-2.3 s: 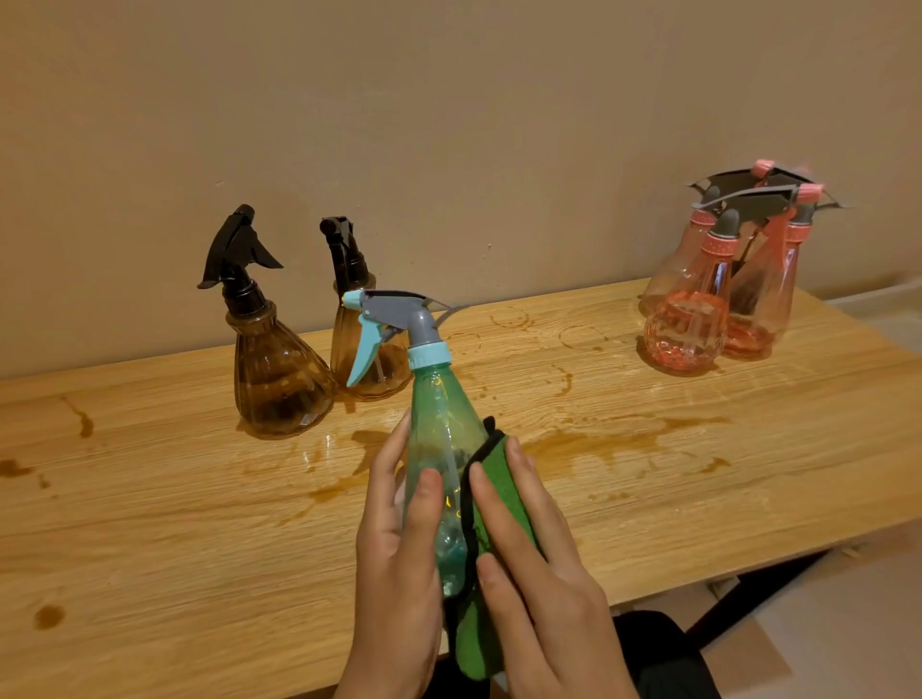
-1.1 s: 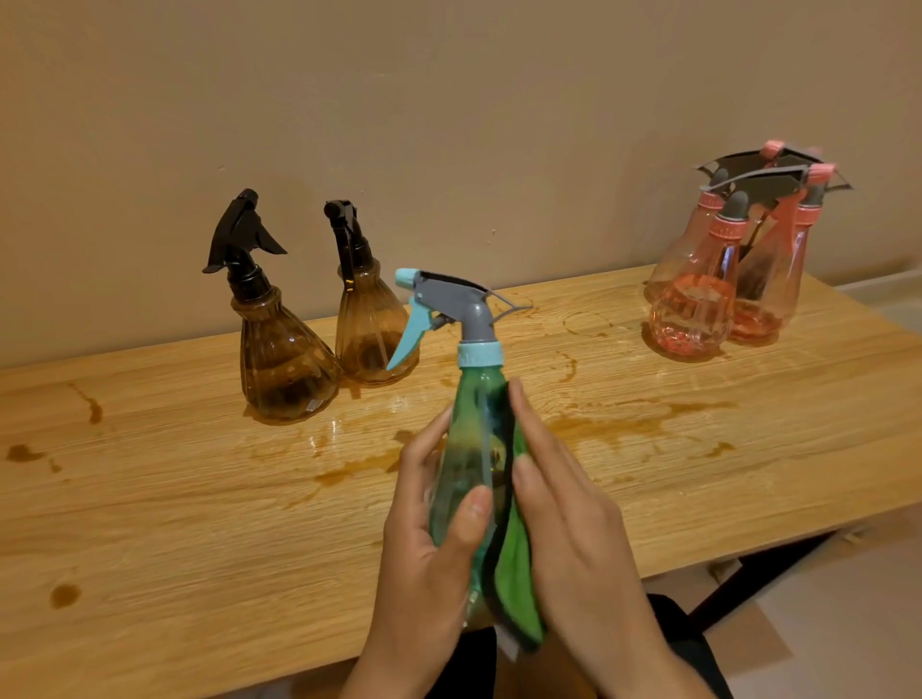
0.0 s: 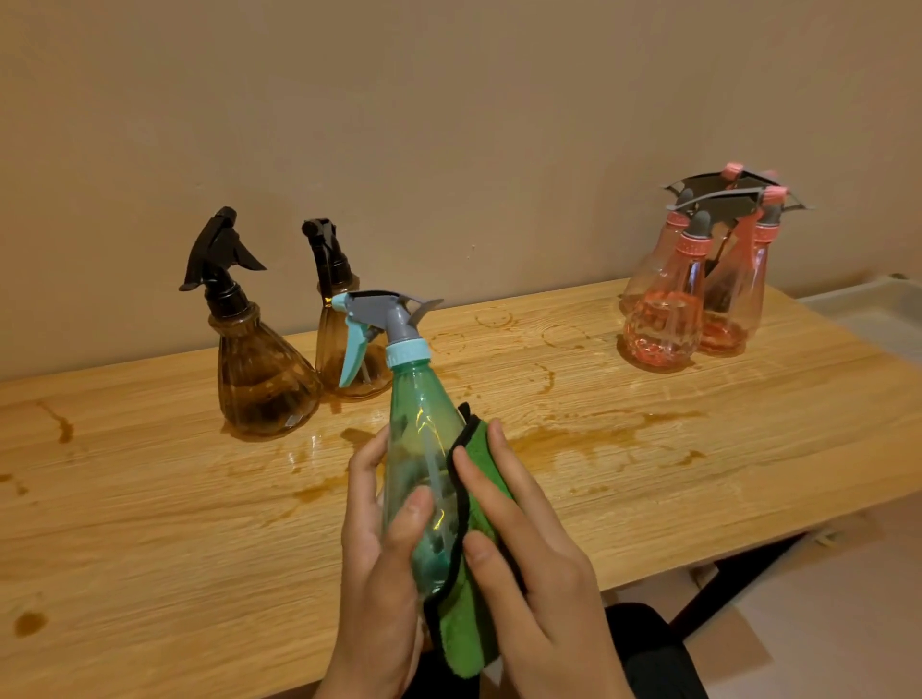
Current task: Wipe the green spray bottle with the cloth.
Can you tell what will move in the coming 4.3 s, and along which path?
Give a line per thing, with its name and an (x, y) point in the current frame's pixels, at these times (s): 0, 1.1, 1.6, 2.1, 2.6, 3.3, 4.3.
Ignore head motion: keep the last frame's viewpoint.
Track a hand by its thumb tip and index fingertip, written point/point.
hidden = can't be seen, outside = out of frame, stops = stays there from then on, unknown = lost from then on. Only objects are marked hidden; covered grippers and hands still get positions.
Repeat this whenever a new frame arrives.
green spray bottle: (422, 440) (419, 431) (413, 434) (423, 436) (423, 436) (437, 434) (450, 438)
green cloth with black trim: (473, 533) (460, 533) (454, 542) (461, 537) (471, 529) (476, 519) (484, 528)
left hand: (456, 487)/(422, 418) (421, 450)/(408, 407) (412, 468)/(406, 415) (427, 466)/(421, 418) (461, 504)/(422, 428) (458, 491)/(423, 405) (468, 499)/(451, 411)
right hand: (466, 531)/(454, 445) (449, 548)/(424, 461) (452, 551)/(443, 458) (463, 527)/(444, 441) (471, 477)/(450, 396) (477, 502)/(472, 419) (472, 467)/(479, 378)

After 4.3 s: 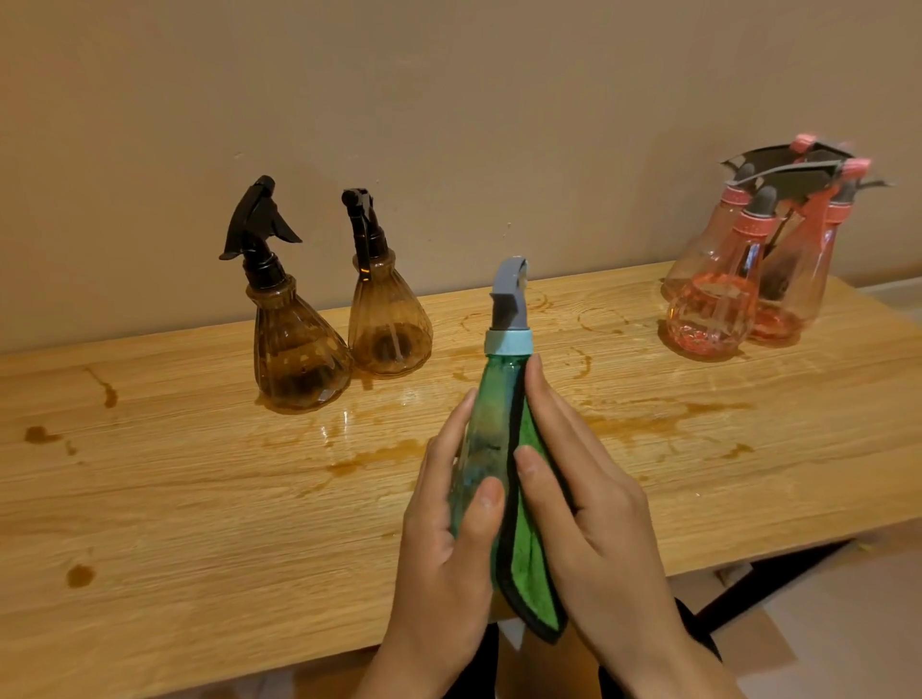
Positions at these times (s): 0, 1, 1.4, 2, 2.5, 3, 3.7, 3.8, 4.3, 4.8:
green spray bottle: (494, 418) (480, 417) (460, 408) (476, 414) (465, 414) (463, 417) (487, 413) (481, 414) (468, 419) (464, 420)
green cloth with black trim: (527, 512) (523, 497) (500, 512) (509, 525) (508, 531) (511, 509) (537, 504) (533, 507) (512, 519) (502, 529)
left hand: (512, 481)/(495, 390) (504, 480)/(471, 388) (484, 460)/(451, 379) (492, 467)/(471, 381) (475, 461)/(459, 380) (465, 451)/(448, 383) (526, 485)/(473, 385) (499, 477)/(467, 388) (490, 470)/(466, 391) (483, 472)/(460, 397)
right hand: (516, 449)/(526, 357) (515, 429)/(518, 345) (493, 481)/(491, 394) (504, 456)/(508, 375) (506, 489)/(505, 395) (502, 530)/(469, 457) (537, 487)/(530, 397) (528, 491)/(527, 400) (503, 491)/(508, 395) (494, 501)/(507, 397)

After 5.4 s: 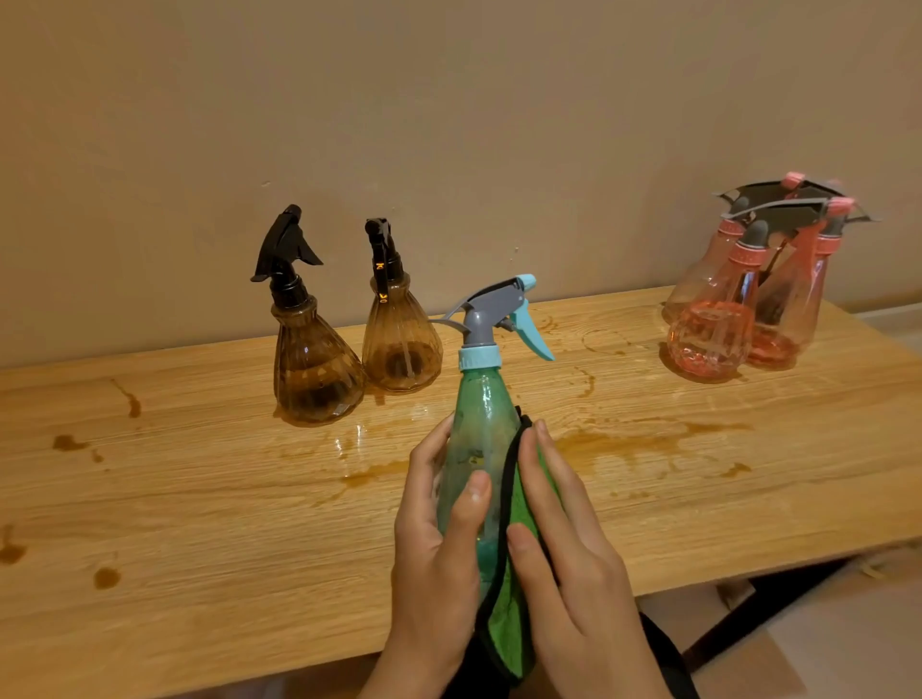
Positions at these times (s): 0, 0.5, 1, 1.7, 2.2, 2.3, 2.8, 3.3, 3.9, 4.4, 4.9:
green spray bottle: (481, 434) (494, 434) (508, 436) (482, 426) (500, 436) (506, 440) (503, 433) (497, 438) (483, 438) (505, 441) (485, 434)
green cloth with black trim: (514, 545) (535, 524) (541, 525) (523, 521) (535, 532) (547, 513) (538, 526) (531, 523) (527, 531) (543, 523) (535, 523)
left hand: (496, 478)/(475, 413) (514, 478)/(486, 411) (533, 491)/(497, 416) (504, 477)/(482, 411) (511, 492)/(491, 424) (514, 498)/(496, 427) (492, 471)/(490, 408) (514, 487)/(518, 425) (504, 490)/(499, 429) (526, 490)/(519, 428) (494, 479)/(501, 423)
right hand: (509, 521)/(526, 423) (525, 484)/(534, 406) (539, 462)/(546, 389) (513, 512)/(515, 428) (531, 473)/(526, 399) (537, 441)/(534, 368) (524, 523)/(528, 432) (525, 465)/(537, 370) (523, 465)/(518, 386) (537, 517)/(528, 433) (525, 528)/(518, 442)

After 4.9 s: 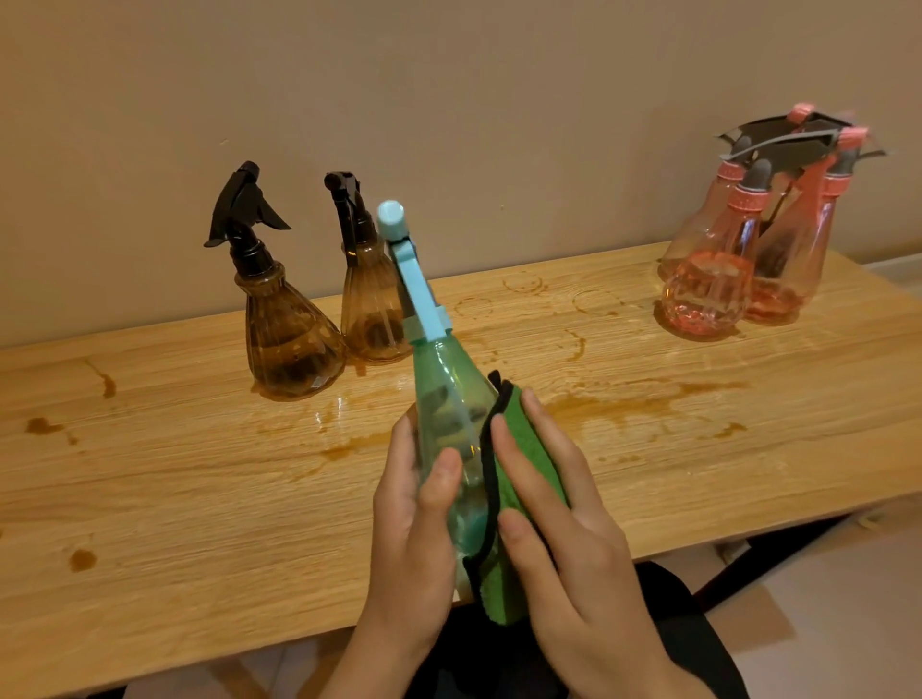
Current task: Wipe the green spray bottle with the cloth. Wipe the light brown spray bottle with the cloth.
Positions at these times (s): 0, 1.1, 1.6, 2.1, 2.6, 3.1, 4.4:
green spray bottle: (451, 402) (656, 294) (711, 287) (740, 283) (770, 279) stops
green cloth with black trim: (511, 494) (787, 433) (775, 427) (763, 424) (759, 424) (763, 434) (746, 435)
light brown spray bottle: (370, 282) (370, 282) (370, 282) (370, 282) (370, 282) (370, 282) (400, 278)
left hand: (467, 449)/(476, 390) (697, 331)/(636, 278) (744, 319)/(696, 272) (768, 327)/(721, 265) (799, 322)/(748, 269) (712, 359)/(642, 292) (449, 318)/(368, 264)
right hand: (501, 499)/(493, 410) (804, 389)/(781, 352) (785, 389)/(767, 370) (759, 390)/(764, 371) (743, 396)/(762, 370) (737, 409)/(746, 378) (714, 419)/(745, 385)

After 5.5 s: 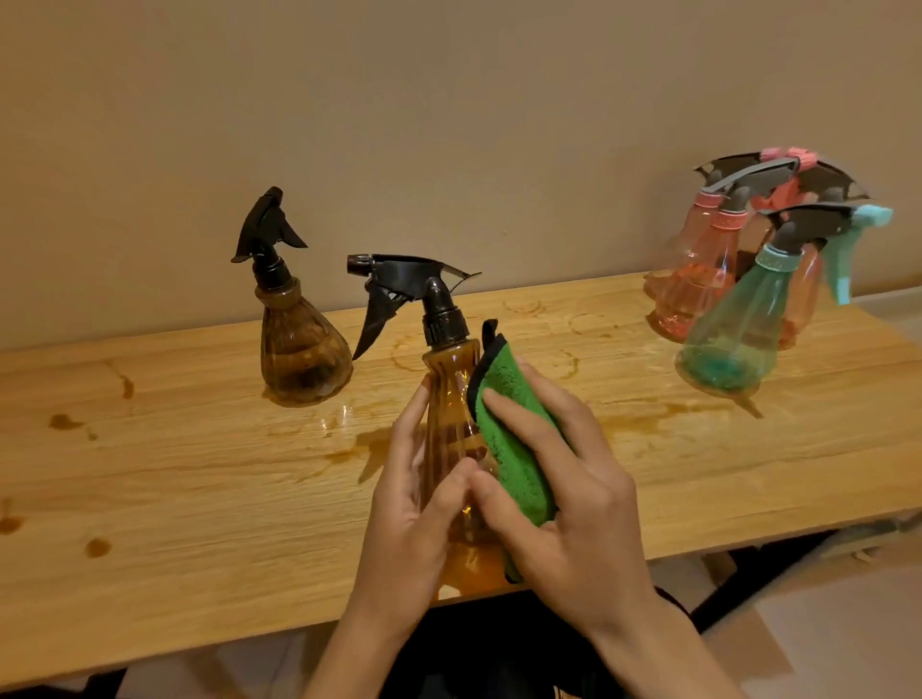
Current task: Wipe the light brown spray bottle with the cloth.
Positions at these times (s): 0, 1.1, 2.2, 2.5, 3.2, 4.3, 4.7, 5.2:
green cloth with black trim: (513, 440) (467, 484) (488, 486) (474, 488) (473, 480) (486, 494) (483, 508) (476, 488)
light brown spray bottle: (455, 418) (416, 424) (440, 426) (423, 418) (433, 423) (436, 424) (418, 420) (413, 421)
left hand: (479, 466)/(436, 377) (437, 468)/(408, 387) (462, 472)/(429, 388) (435, 458)/(410, 382) (453, 465)/(429, 383) (454, 473)/(419, 384) (424, 461)/(394, 383) (428, 462)/(402, 383)
right hand: (477, 461)/(488, 389) (466, 504)/(448, 426) (476, 461)/(472, 385) (469, 504)/(448, 435) (478, 480)/(462, 406) (484, 437)/(475, 372) (489, 495)/(468, 423) (465, 510)/(438, 440)

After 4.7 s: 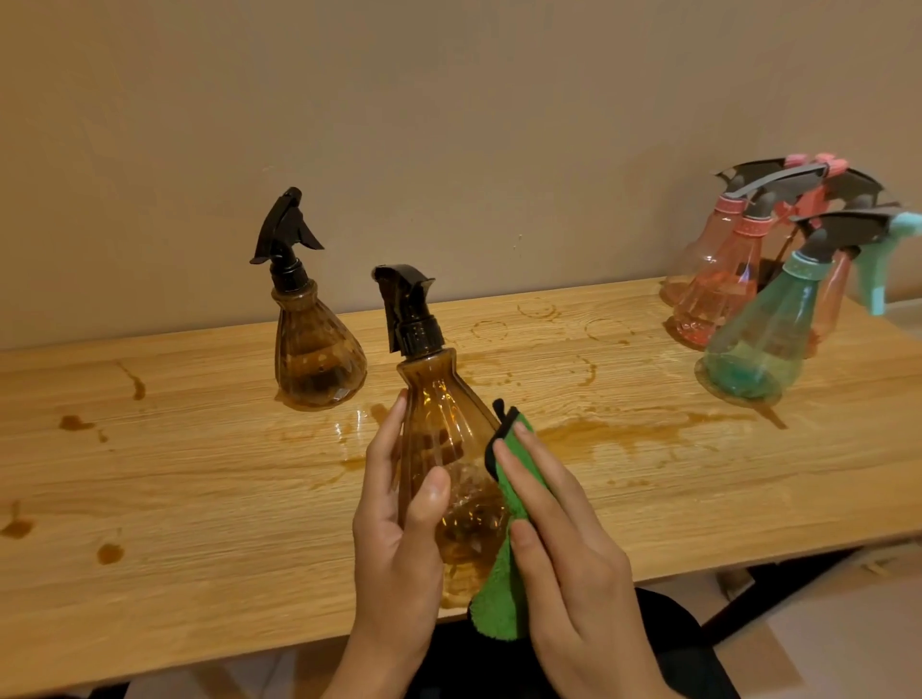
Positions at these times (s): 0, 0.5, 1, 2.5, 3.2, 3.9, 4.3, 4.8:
green cloth with black trim: (509, 522) (501, 501) (511, 512) (516, 521) (547, 517) (519, 497) (520, 507) (524, 510)
light brown spray bottle: (442, 429) (438, 431) (450, 430) (455, 436) (491, 446) (474, 441) (479, 442) (462, 429)
left hand: (448, 473)/(416, 391) (453, 473)/(425, 392) (447, 486)/(423, 407) (483, 494)/(436, 398) (518, 515)/(485, 407) (501, 498)/(465, 402) (510, 507)/(479, 404) (510, 500)/(452, 396)
right hand: (515, 508)/(492, 433) (490, 524)/(461, 450) (509, 509)/(482, 436) (523, 525)/(495, 455) (544, 457)/(534, 387) (511, 478)/(503, 397) (523, 474)/(504, 396) (524, 491)/(503, 419)

